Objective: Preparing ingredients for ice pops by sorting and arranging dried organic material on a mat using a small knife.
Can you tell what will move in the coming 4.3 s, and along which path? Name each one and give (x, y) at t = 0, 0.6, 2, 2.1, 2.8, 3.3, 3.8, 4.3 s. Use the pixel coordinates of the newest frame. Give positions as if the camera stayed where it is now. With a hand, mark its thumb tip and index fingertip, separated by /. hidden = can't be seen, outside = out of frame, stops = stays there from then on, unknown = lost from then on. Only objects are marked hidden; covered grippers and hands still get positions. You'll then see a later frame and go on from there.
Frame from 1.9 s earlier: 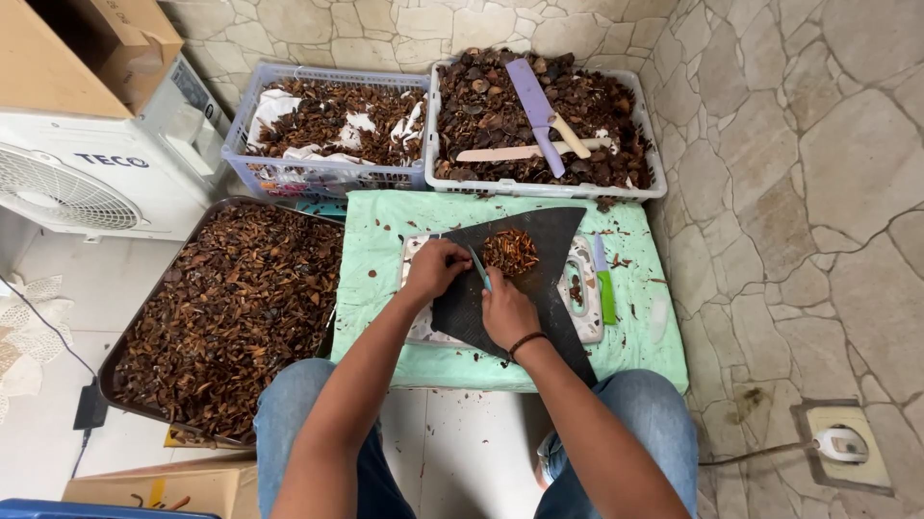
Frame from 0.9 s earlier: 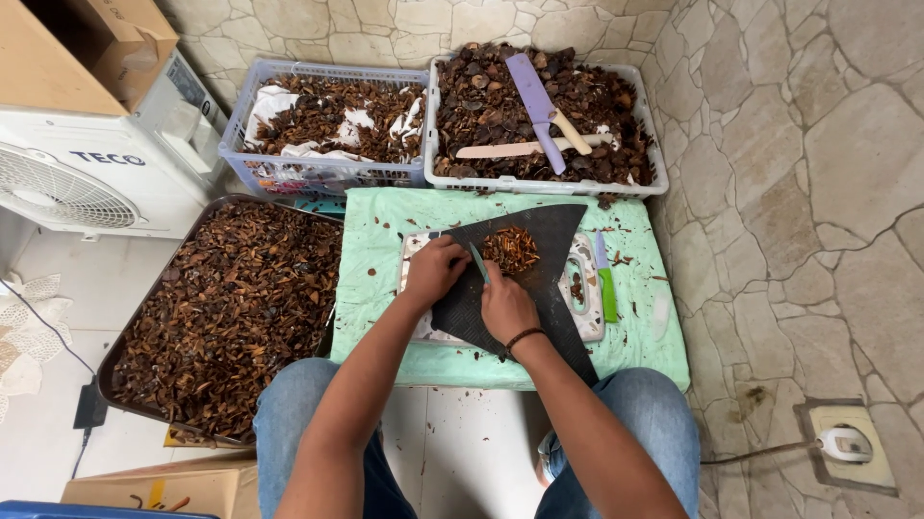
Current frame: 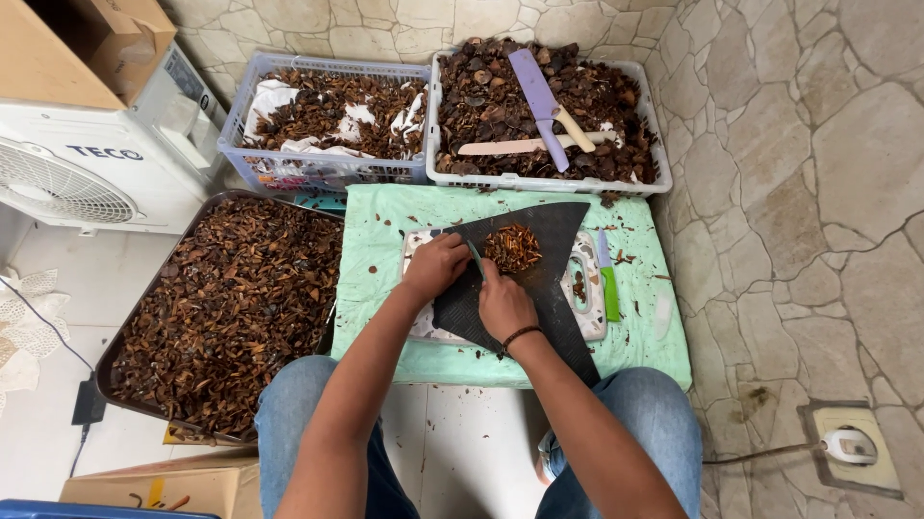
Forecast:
small light-blue knife: (478, 259) (477, 260) (487, 275) (488, 276) (484, 265) (480, 266) (479, 275) (488, 280)
right hand: (487, 284)/(482, 261) (487, 283)/(482, 264) (494, 294)/(500, 288) (497, 294)/(503, 290) (491, 283)/(496, 286) (486, 284)/(491, 287) (486, 300)/(494, 296) (501, 291)/(502, 297)

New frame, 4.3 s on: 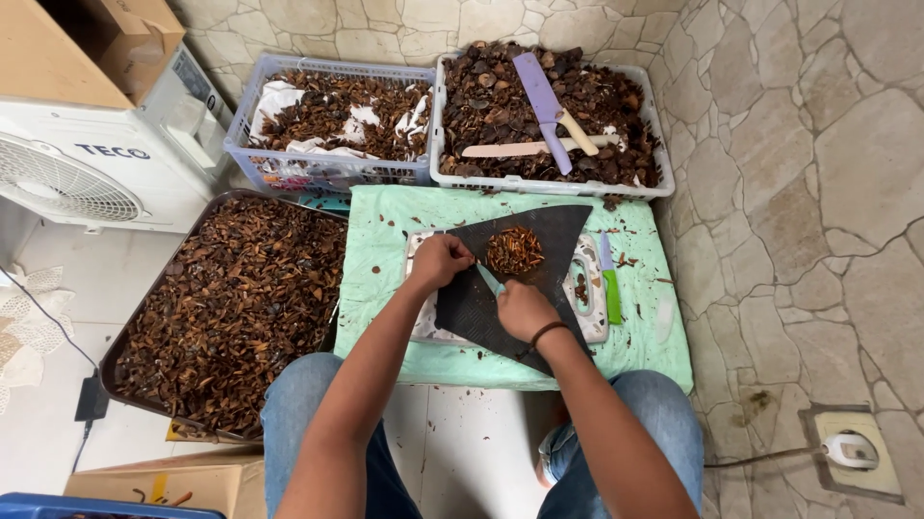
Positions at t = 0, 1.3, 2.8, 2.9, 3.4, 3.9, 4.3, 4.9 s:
small light-blue knife: (491, 281) (486, 267) (487, 281) (490, 283) (509, 293) (502, 294) (514, 304) (510, 284)
right hand: (504, 292)/(505, 298) (493, 283)/(498, 289) (494, 301)/(502, 299) (499, 301)/(507, 301) (526, 295)/(529, 307) (520, 295)/(520, 298) (535, 299)/(545, 325) (528, 293)/(533, 298)

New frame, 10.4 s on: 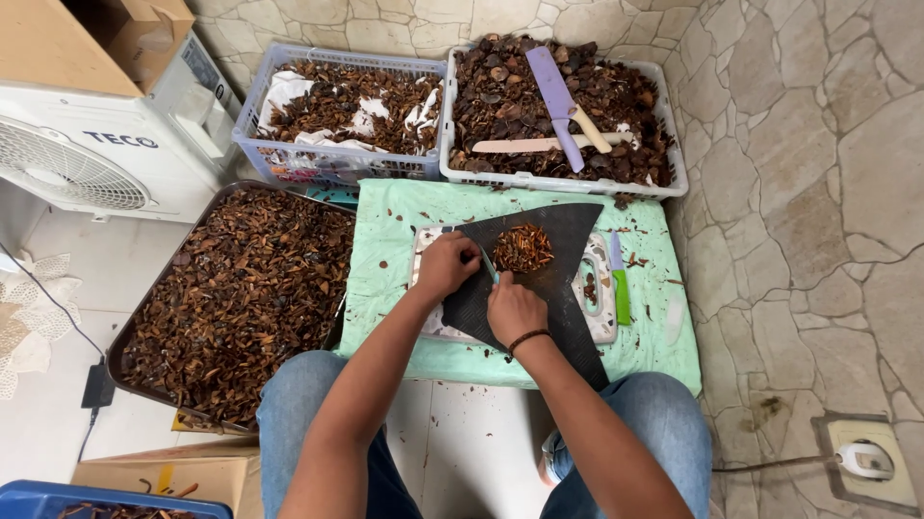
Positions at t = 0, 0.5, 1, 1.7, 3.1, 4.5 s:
small light-blue knife: (491, 268) (489, 267) (493, 275) (523, 262) (523, 280) (559, 251)
left hand: (479, 260)/(476, 256) (480, 260)/(475, 258) (480, 262)/(475, 259) (484, 250)/(486, 248) (308, 226)/(301, 218) (257, 281)/(252, 281)
right hand: (497, 285)/(504, 289) (495, 284)/(502, 289) (500, 297)/(510, 296) (538, 278)/(542, 286) (533, 289)/(541, 286) (549, 274)/(571, 255)

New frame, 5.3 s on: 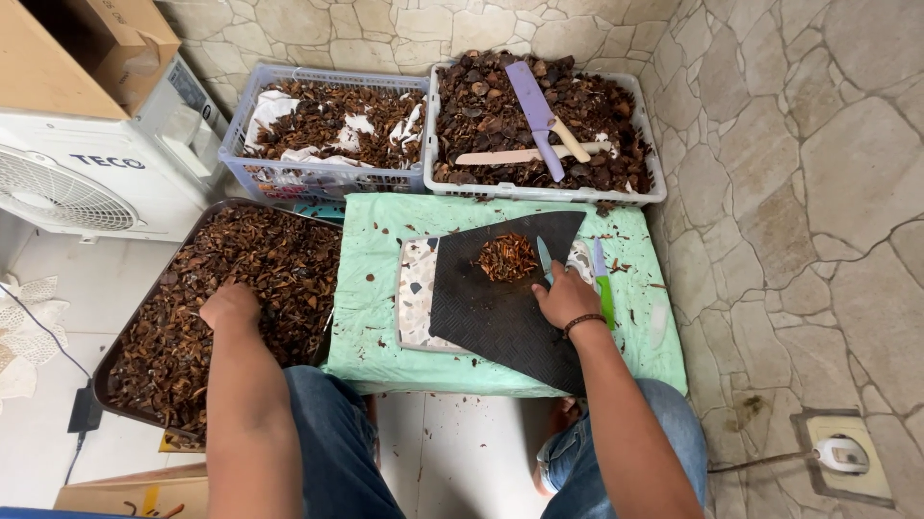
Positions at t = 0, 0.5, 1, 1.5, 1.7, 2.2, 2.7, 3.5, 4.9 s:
small light-blue knife: (546, 261) (545, 261) (549, 262) (483, 281) (482, 284) (496, 278) (486, 286) (484, 273) (479, 272)
small dried brown piece: hidden hidden hidden (365, 232) (416, 243) (464, 265) (462, 267) (472, 268) (470, 268)
left hand: (242, 302)/(240, 305) (242, 301)/(238, 309) (231, 287)/(225, 281) (366, 230)/(358, 220) (418, 239)/(414, 229) (465, 268)/(464, 260) (459, 269)/(459, 258) (469, 269)/(468, 261) (468, 272)/(465, 269)
right hand: (535, 286)/(555, 266) (536, 286)/(556, 266) (556, 288)/(560, 264) (497, 308)/(486, 278) (499, 307)/(487, 283) (508, 300)/(500, 272) (499, 309)/(492, 282) (496, 291)/(498, 298) (491, 294)/(496, 292)

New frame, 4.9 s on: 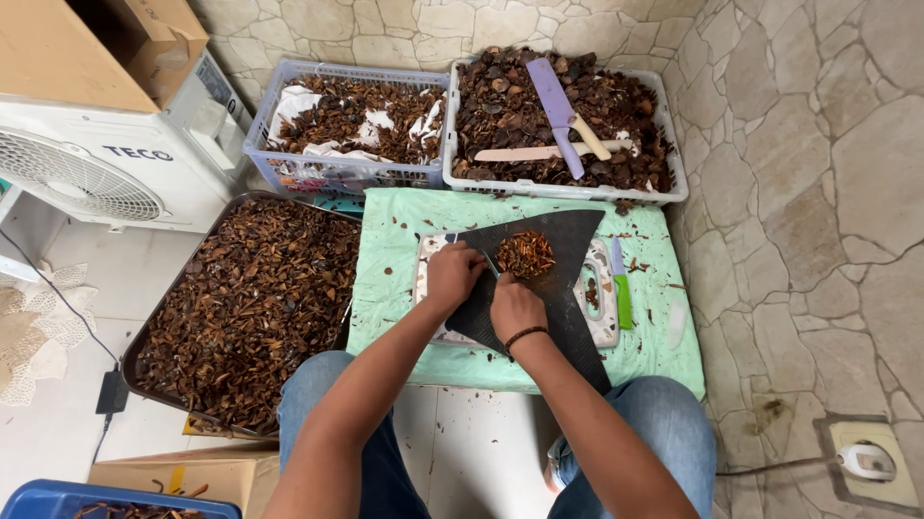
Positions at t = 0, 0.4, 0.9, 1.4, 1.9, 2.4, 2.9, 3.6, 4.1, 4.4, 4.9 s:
small light-blue knife: (494, 267) (495, 274) (508, 284) (507, 274) (495, 266) (494, 265) (493, 268) (503, 282) (499, 272) (503, 270) (495, 266)
right hand: (506, 289)/(510, 287) (507, 302)/(514, 291) (528, 293)/(527, 304) (518, 289)/(522, 296) (505, 284)/(510, 291) (503, 285)/(509, 290) (505, 290)/(511, 293) (518, 293)/(523, 301) (509, 288)/(513, 296) (517, 284)/(521, 295) (504, 287)/(508, 293)

